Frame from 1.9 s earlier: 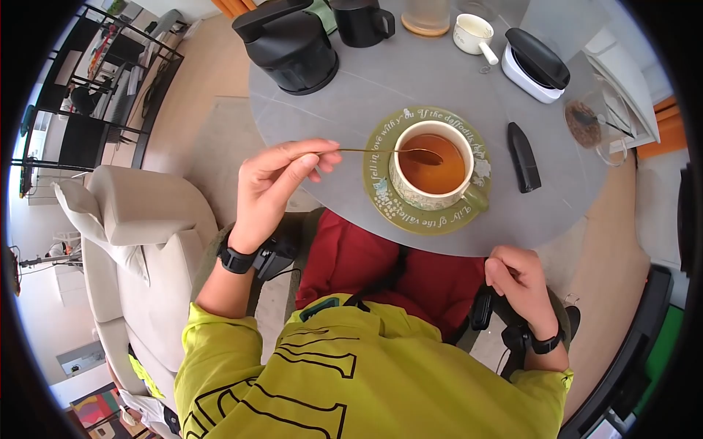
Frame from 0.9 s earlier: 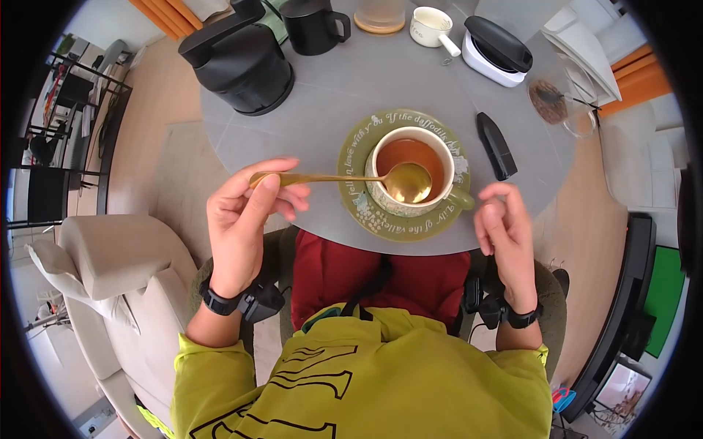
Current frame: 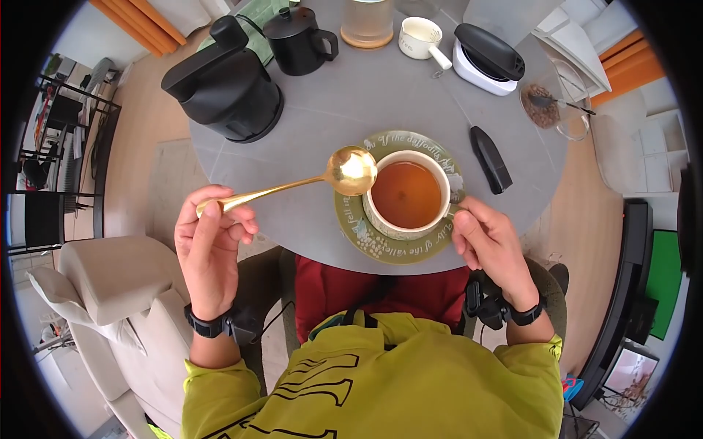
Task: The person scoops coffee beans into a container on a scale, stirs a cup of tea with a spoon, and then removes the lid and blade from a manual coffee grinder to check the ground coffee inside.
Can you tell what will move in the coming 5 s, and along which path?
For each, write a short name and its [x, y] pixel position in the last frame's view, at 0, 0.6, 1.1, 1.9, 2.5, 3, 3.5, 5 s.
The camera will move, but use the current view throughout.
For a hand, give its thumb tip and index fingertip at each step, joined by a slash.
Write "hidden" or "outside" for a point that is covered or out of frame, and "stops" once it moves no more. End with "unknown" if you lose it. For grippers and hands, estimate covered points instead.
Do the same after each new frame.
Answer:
long gold spoon: [308, 181] [284, 175] [290, 175] [284, 180] [286, 176] [290, 181] [299, 186] [376, 207]
floral tea cup with green handle: [406, 195] [432, 228] [438, 243] [446, 237] [424, 193] [402, 198] [402, 201] [425, 210]
left hand: [206, 202]/[226, 190] [186, 196]/[206, 188] [188, 198]/[206, 191] [184, 200]/[201, 191] [178, 208]/[198, 191] [181, 211]/[202, 193] [191, 214]/[209, 196] [340, 205]/[347, 193]
right hand: [456, 212]/[456, 231] [506, 260]/[495, 267] [538, 284]/[503, 276] [545, 276]/[503, 271] [511, 215]/[486, 236] [468, 215]/[455, 237] [463, 219]/[447, 233] [472, 280]/[484, 288]

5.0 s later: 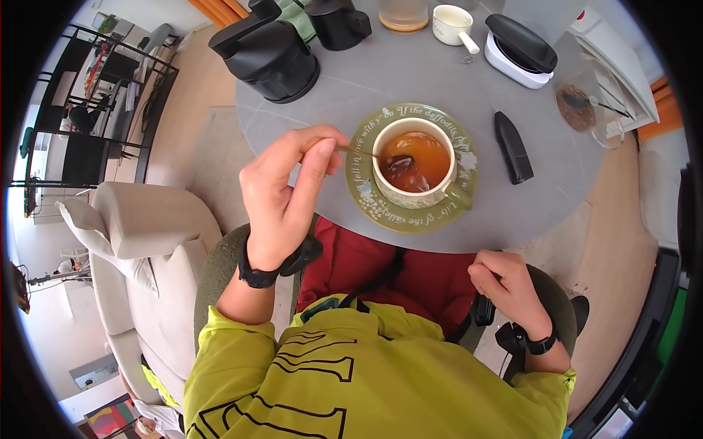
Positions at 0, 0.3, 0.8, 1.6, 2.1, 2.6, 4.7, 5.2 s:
long gold spoon: [362, 153] [394, 152] [369, 161] [381, 164] [364, 148] [383, 130] [383, 132] [390, 152]
left hand: [326, 143]/[338, 136] [351, 135]/[369, 129] [335, 143]/[348, 138] [348, 149]/[362, 144] [329, 136]/[341, 129] [350, 129]/[360, 122] [350, 133]/[363, 124] [355, 138]/[371, 135]

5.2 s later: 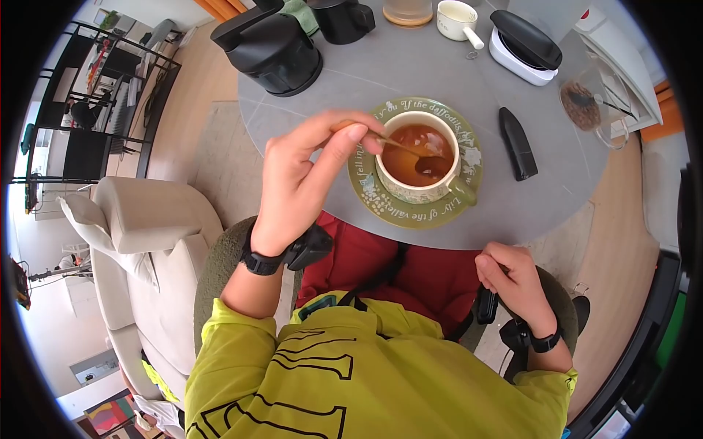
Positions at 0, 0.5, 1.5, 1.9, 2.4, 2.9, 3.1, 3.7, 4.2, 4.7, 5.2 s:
long gold spoon: [395, 144] [375, 153] [390, 131] [376, 154] [379, 125] [360, 138] [347, 141] [343, 157] [358, 163] [333, 135] [312, 115]
left hand: [360, 129]/[376, 126] [334, 131]/[348, 128] [354, 122]/[369, 118] [335, 133]/[350, 127] [337, 123]/[350, 116] [297, 147]/[314, 132] [283, 155]/[300, 139] [287, 165]/[303, 147] [297, 173]/[317, 160] [248, 136]/[271, 127] [233, 122]/[253, 114]
right hand: [477, 260]/[489, 274] [476, 261]/[488, 274] [476, 262]/[485, 274] [475, 263]/[484, 274] [475, 263]/[485, 274] [471, 262]/[480, 274] [466, 262]/[479, 274] [480, 250]/[488, 275] [506, 210]/[492, 242] [461, 204]/[464, 193] [455, 185]/[457, 201]

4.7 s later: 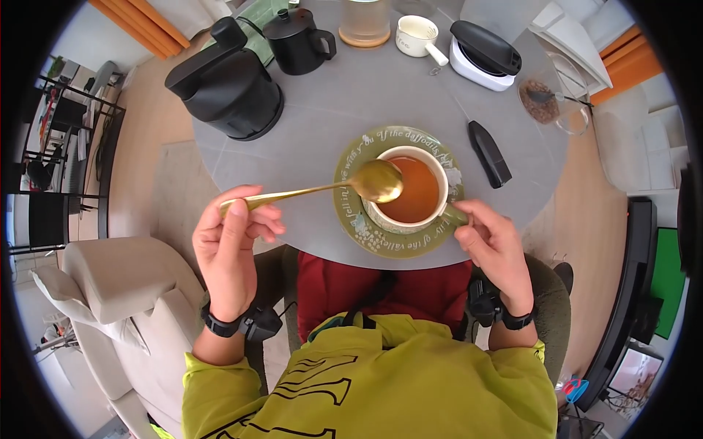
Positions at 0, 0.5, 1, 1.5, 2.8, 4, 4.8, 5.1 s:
long gold spoon: [325, 188] [294, 165] [286, 166] [282, 167] [278, 158] [335, 184] [375, 193] [403, 188]
floral tea cup with green handle: [405, 190] [405, 189] [415, 219] [418, 232] [411, 184] [406, 190] stops
left hand: [234, 203]/[255, 187] [210, 186]/[229, 172] [201, 185]/[218, 171] [196, 185]/[214, 176] [191, 190]/[214, 174] [242, 205]/[262, 189] [329, 201]/[339, 188] [356, 187]/[370, 178]
right hand: [454, 228]/[453, 216] [447, 212]/[448, 225] [490, 266]/[477, 253] [496, 298]/[486, 258] [477, 206]/[459, 218] [467, 226]/[478, 208] [473, 286]/[478, 289] [476, 279]/[492, 288]

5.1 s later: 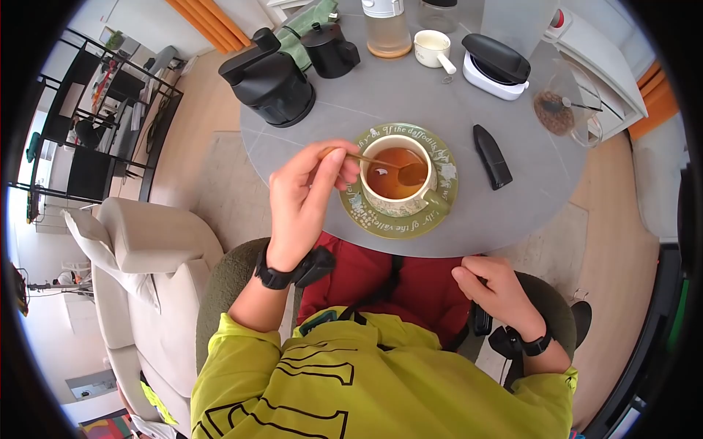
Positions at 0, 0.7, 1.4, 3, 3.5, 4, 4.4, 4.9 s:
long gold spoon: [379, 161] [377, 161] [374, 162] [359, 145] [358, 163] [349, 149] [329, 145] [321, 147]
left hand: [338, 154]/[353, 150] [339, 146]/[355, 140] [340, 148]/[355, 147] [330, 144]/[340, 141] [321, 151]/[333, 148] [311, 141]/[322, 136] [291, 140]/[303, 133] [282, 142]/[294, 134]
right hand: [457, 271]/[476, 285] [455, 269]/[473, 284] [455, 269]/[472, 283] [454, 267]/[468, 278] [455, 266]/[463, 277] [447, 212]/[444, 197] [424, 195]/[432, 210] [426, 193]/[430, 211]

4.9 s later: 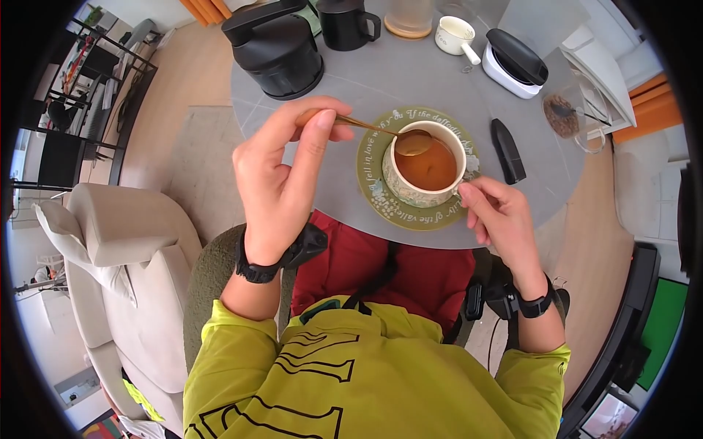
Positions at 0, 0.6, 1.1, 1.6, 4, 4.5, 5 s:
long gold spoon: [373, 127] [392, 141] [403, 127] [423, 142] [398, 151] [421, 141] [385, 149]
left hand: [325, 115]/[338, 108] [358, 119]/[367, 117] [376, 108]/[380, 107] [392, 121]/[403, 121] [371, 134]/[376, 131] [389, 131]/[398, 127] [342, 152]/[357, 139]
right hand: [462, 186]/[460, 204] [484, 232]/[489, 219] [467, 274]/[470, 272] stops

